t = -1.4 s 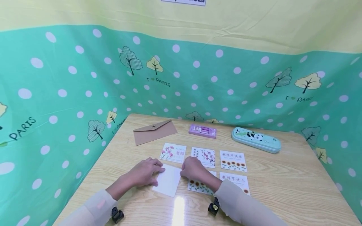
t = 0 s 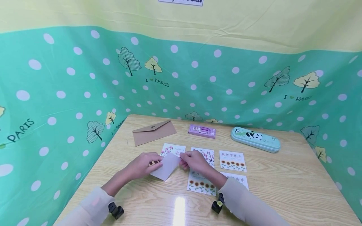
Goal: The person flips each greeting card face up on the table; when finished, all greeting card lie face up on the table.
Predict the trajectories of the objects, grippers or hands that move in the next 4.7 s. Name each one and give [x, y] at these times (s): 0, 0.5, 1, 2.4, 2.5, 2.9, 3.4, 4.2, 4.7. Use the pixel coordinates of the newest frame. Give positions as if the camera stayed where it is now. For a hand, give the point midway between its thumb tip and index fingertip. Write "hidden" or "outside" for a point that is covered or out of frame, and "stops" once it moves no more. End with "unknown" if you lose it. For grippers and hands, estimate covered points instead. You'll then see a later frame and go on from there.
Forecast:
white greeting card with red calligraphy: [166, 167] [168, 174] [166, 177] [168, 157] [168, 156] [167, 162] [166, 159] [166, 173] [166, 175]
left hand: [161, 165] [163, 169] [164, 165] [155, 158] [155, 157] [155, 150] [153, 154] [157, 170] [158, 173]
right hand: [177, 160] [176, 162] [172, 163] [179, 162] [179, 160] [177, 164] [177, 160] [175, 166] [174, 171]

